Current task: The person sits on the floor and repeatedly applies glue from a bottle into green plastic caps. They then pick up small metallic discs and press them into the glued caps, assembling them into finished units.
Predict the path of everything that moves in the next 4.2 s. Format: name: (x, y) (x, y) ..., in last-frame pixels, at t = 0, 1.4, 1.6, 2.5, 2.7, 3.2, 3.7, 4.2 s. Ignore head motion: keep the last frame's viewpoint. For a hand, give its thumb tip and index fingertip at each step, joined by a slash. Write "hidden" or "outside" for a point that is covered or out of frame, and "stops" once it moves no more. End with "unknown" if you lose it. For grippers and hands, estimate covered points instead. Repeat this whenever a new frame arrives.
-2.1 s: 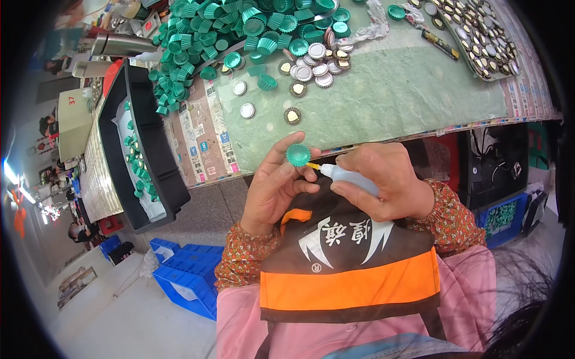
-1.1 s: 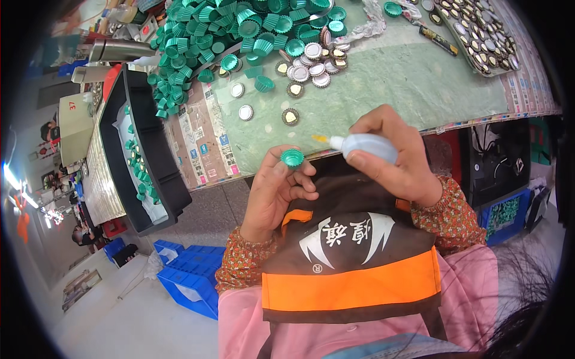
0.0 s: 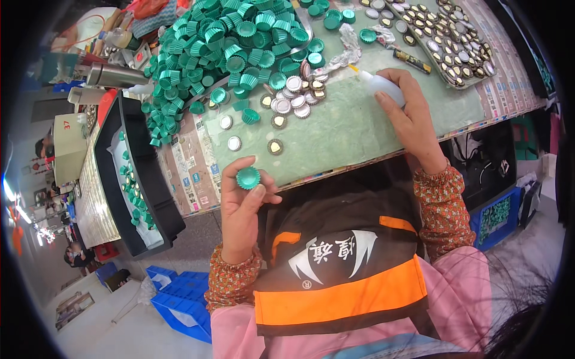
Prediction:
green fluted plastic cap: (248, 178) (252, 175) (257, 175) (267, 176) (266, 176) (274, 176) (283, 183) (288, 186)
dark metallic disc with gold heart: hidden (335, 131) (337, 131) (348, 134) (348, 135) (320, 159) (289, 185) (291, 187)
left hand: (260, 187)/(250, 158) (242, 184)/(248, 154) (246, 183)/(257, 155) (250, 179)/(265, 159) (251, 180)/(264, 160) (264, 186)/(276, 161) (280, 193)/(284, 166) (285, 195)/(290, 171)
right hand: (380, 94)/(383, 79) (343, 124)/(343, 123) (358, 123)/(352, 117) (364, 134)/(350, 124) (361, 139)/(353, 125) (334, 171)/(327, 150) (302, 196)/(290, 177) (303, 196)/(295, 180)

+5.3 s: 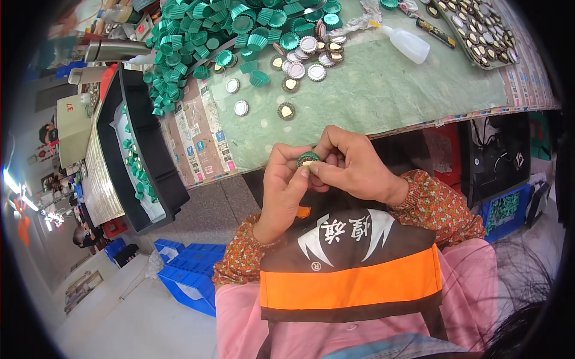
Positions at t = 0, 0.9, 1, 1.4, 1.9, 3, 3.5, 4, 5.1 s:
white glue bottle with yellow nozzle: (408, 44) (403, 43) (402, 44) (414, 52) (336, 112) (333, 131) (349, 158) (345, 173) (370, 124)
green fluted plastic cap: (225, 58) (225, 58) (225, 58) (228, 65) (307, 138) (311, 154) (288, 147) (296, 151) (282, 153)
left hand: (306, 165)/(306, 150) (173, 114)/(177, 101) (202, 88)/(200, 78) (227, 65)/(221, 58) (311, 144)/(310, 120) (297, 155)/(310, 136) (272, 152)/(295, 129) (282, 154)/(300, 131) (277, 159)/(278, 144)
right hand: (316, 167)/(325, 162) (410, 60)/(411, 32) (409, 56)/(409, 30) (411, 62)/(411, 46) (312, 130)/(320, 107) (318, 149)/(324, 117) (344, 172)/(338, 144) (336, 179)/(338, 161) (361, 128)/(364, 107)

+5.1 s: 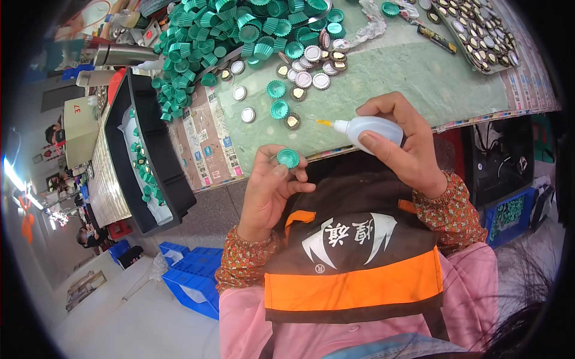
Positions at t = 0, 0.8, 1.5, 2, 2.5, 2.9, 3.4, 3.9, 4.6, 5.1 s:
white glue bottle with yellow nozzle: (372, 131) (412, 58) stops
green fluted plastic cap: (287, 159) (269, 146) (272, 141) (280, 153) (285, 147) (287, 147) (298, 149) (308, 157) (311, 161) (316, 163)
dark metallic disc with gold heart: hidden hidden hidden (351, 88) (359, 95) (368, 98) (369, 103) (317, 157) (316, 162) (316, 166)
left hand: (283, 165)/(284, 150) (278, 157)/(272, 125) (265, 152)/(266, 120) (262, 157)/(275, 132) (272, 153)/(288, 130) (272, 152)/(292, 132) (285, 156)/(298, 133) (303, 166)/(310, 139) (309, 169)/(317, 144) (313, 165)/(313, 153)
right hand: (363, 135)/(366, 115) (406, 64)/(407, 47) (355, 68)/(344, 55) (371, 87)/(356, 79) (381, 100)/(369, 86) (378, 105)/(374, 89) (377, 113)/(375, 94) (329, 169)/(321, 146) (329, 174)/(320, 155) (329, 176)/(329, 157)

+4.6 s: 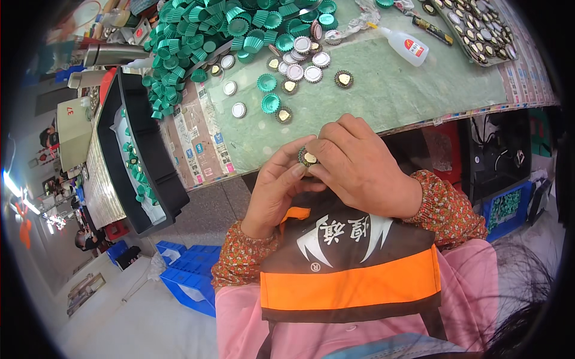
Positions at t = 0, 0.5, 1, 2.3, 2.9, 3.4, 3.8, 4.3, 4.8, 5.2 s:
white glue bottle with yellow nozzle: (408, 48) (408, 48) (408, 48) (421, 51) (333, 122) (326, 134) (353, 163) (345, 176) (342, 175) (357, 146)
green fluted plastic cap: (267, 83) (267, 83) (267, 83) (250, 81) (306, 145) (308, 151) (292, 150) (296, 153) (299, 155) (291, 157)
left hand: (303, 164)/(310, 138) (307, 160)/(306, 147) (310, 166)/(309, 152) (251, 82)/(245, 74) (299, 144)/(303, 131) (296, 153)/(310, 134) (276, 152)/(298, 131) (282, 158)/(300, 133) (286, 159)/(303, 137) (275, 156)/(299, 150)
right hand: (323, 169)/(313, 149) (323, 170)/(323, 151) (319, 169)/(327, 162) (415, 64)/(413, 52) (320, 143)/(326, 122) (321, 147)/(324, 123) (345, 177)/(344, 144) (335, 181)/(341, 162) (332, 181)/(338, 164) (343, 157)/(351, 135)

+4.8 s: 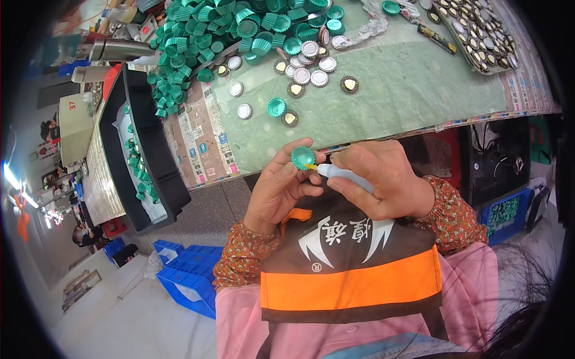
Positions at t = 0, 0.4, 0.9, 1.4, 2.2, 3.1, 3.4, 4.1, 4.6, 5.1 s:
white glue bottle with yellow nozzle: (347, 178) (362, 150) (400, 109) (420, 65) (413, 54) stops
dark metallic disc with gold heart: (349, 84) (349, 84) (349, 84) (349, 84) (349, 85) (309, 153) (308, 159) (312, 160) (310, 164) (311, 168)
green fluted plastic cap: (303, 158) (296, 159) (280, 153) (267, 146) (258, 137) (298, 153) (302, 159) (306, 160) (309, 160) (311, 164)
left hand: (291, 162)/(307, 140) (279, 158)/(303, 152) (285, 165)/(272, 144) (276, 160)/(252, 140) (251, 149)/(253, 122) (286, 157)/(300, 134) (290, 158)/(307, 139) (297, 161)/(311, 142) (308, 164)/(309, 151) (311, 170)/(309, 156)
right hand: (336, 184)/(342, 167) (348, 161)/(355, 140) (387, 113)/(392, 93) (416, 67)/(418, 52) (361, 96)/(357, 74) (326, 165)/(310, 141) (325, 169)/(304, 145) (324, 171)/(312, 152) (325, 170)/(321, 151) (319, 173)/(330, 169)

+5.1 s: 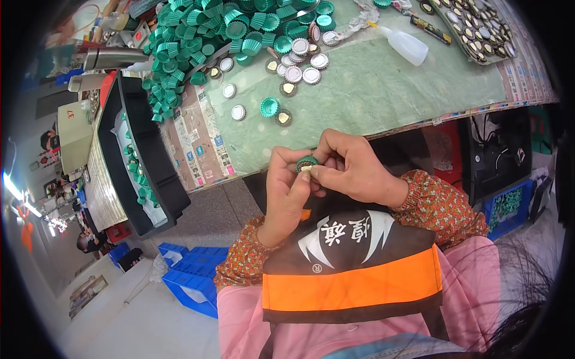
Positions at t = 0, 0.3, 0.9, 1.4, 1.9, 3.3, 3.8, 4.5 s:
white glue bottle with yellow nozzle: (407, 46) (407, 46) (407, 46) (407, 46) (407, 43) (427, 44) (391, 68) (322, 121)
dark metallic disc with gold heart: (306, 167) (308, 170) (300, 166) (243, 160) hidden hidden hidden hidden
green fluted plastic cap: (306, 163) (308, 166) (299, 164) (241, 157) hidden hidden hidden hidden
green fluted plastic cap: (198, 78) (198, 78) (198, 78) (198, 78) (198, 78) (198, 78) (234, 134) (303, 151)
green fluted plastic cap: hidden hidden hidden hidden hidden (205, 103) (203, 120) (203, 120)
left hand: (308, 169)/(305, 155) (308, 172)/(307, 159) (299, 164)/(297, 155) (236, 159)/(238, 150) (133, 165)/(132, 144) (204, 108)/(201, 100) (236, 137)/(227, 130) (305, 162)/(305, 134)
right hand: (315, 171)/(326, 168) (317, 175)/(329, 168) (316, 159)/(319, 160) (344, 119)/(343, 122) (416, 55)/(419, 25) (421, 50)/(424, 32) (382, 77)/(382, 53) (305, 143)/(310, 114)

